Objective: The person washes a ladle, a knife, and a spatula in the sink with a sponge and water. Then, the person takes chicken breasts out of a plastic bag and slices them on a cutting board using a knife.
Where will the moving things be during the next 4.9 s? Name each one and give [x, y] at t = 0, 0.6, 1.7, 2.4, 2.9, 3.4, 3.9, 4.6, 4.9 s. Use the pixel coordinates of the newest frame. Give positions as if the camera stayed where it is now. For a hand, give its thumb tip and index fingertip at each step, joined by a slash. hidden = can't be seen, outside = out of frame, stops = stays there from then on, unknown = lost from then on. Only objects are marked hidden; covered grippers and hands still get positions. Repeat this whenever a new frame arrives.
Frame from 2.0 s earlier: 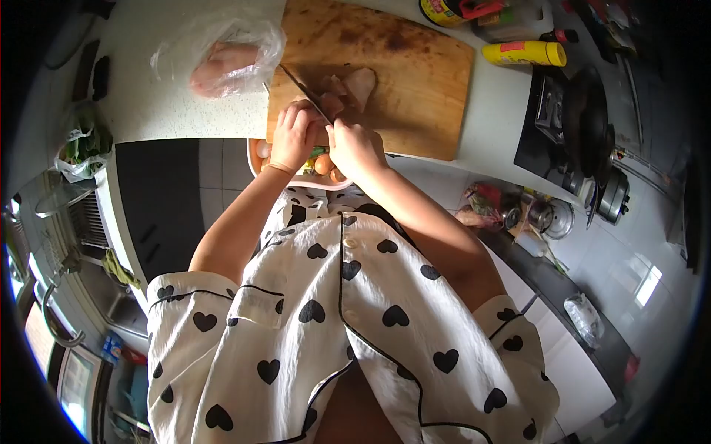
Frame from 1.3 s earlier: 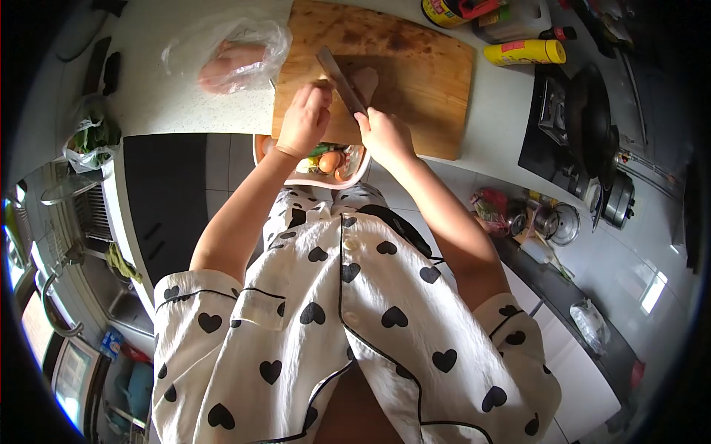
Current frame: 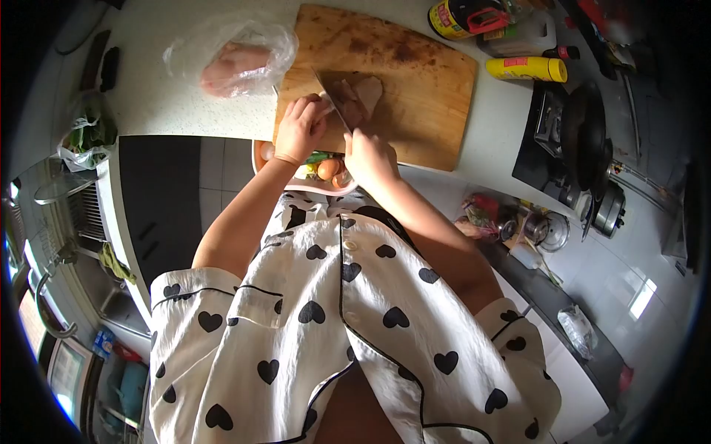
kitchen cleaver: [337, 108] [341, 105] [341, 89] [330, 102] [333, 84] [339, 111] stops
right hand: [347, 136]/[355, 145] [355, 140]/[365, 149] [349, 118]/[358, 130] [343, 133]/[352, 142] [343, 113]/[350, 125] [351, 142]/[361, 152] [346, 145]/[355, 153] [354, 145]/[364, 155] [347, 145]/[356, 153]

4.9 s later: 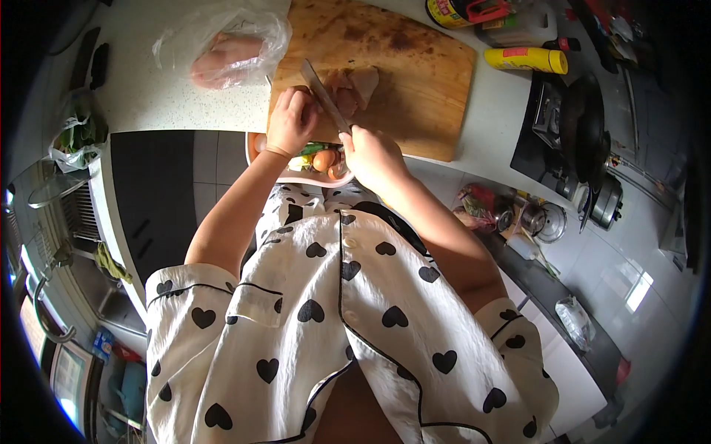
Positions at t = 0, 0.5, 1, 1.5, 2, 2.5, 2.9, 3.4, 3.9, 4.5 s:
kitchen cleaver: [331, 103] [323, 98] [320, 87] [331, 106] [330, 110] [329, 93] [328, 105] [317, 98] [317, 91] [323, 110]
right hand: [343, 135]/[353, 144] [337, 131]/[347, 143] [331, 115]/[341, 124] [345, 139]/[355, 149] [340, 141]/[352, 151] [341, 129]/[351, 138] [340, 139]/[350, 150] [330, 131]/[341, 140] [328, 121]/[338, 128] [335, 142]/[347, 152]

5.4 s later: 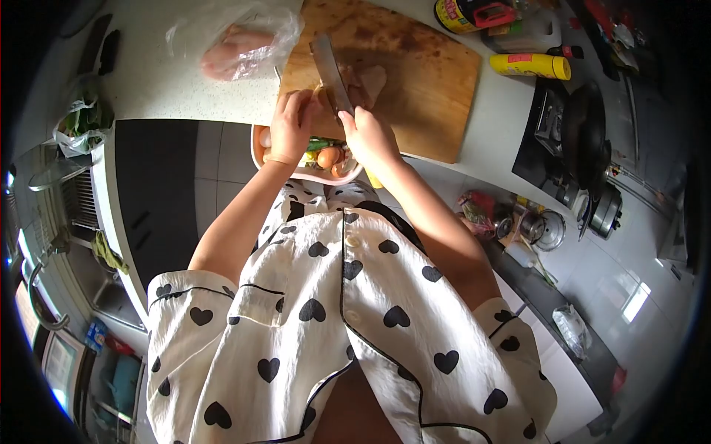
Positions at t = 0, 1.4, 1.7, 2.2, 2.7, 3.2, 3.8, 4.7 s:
kitchen cleaver: [334, 82] [318, 100] [317, 96] [324, 84] [311, 97] [327, 88] [351, 94] [403, 94]
left hand: [308, 104]/[307, 98] [302, 107]/[301, 100] [304, 105]/[300, 102] [299, 108]/[300, 102] [301, 107]/[299, 104] [297, 112]/[300, 103] [313, 96]/[321, 87] [362, 85]/[357, 64]
right hand: [341, 115]/[350, 127] [331, 133]/[340, 143] [328, 127]/[336, 138] [330, 117]/[339, 130] [322, 127]/[333, 137] [334, 120]/[347, 133] [356, 129]/[365, 139] [397, 128]/[397, 142]

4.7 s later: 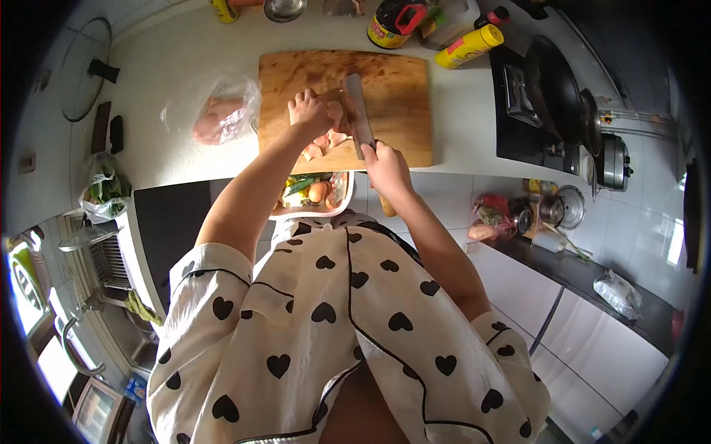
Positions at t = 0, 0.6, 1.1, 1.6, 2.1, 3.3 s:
kitchen cleaver: [360, 117] [305, 147] [335, 124] [332, 122] [321, 124] [321, 124]
raw chicken breast chunk: [332, 112] [273, 111] [293, 124] [317, 137] [317, 138] [311, 137]
pile of raw chicken slices: [329, 139] [329, 139] [341, 117] stops
left hand: [331, 121]/[322, 105] [260, 104]/[253, 102] [281, 113]/[279, 112] [307, 135]/[308, 124] [319, 144]/[320, 133] [315, 142]/[315, 133]
right hand: [363, 147]/[370, 159] [326, 171]/[335, 175] [350, 147]/[359, 149] [348, 145]/[359, 152] [333, 141]/[341, 146] [336, 146]/[347, 152]

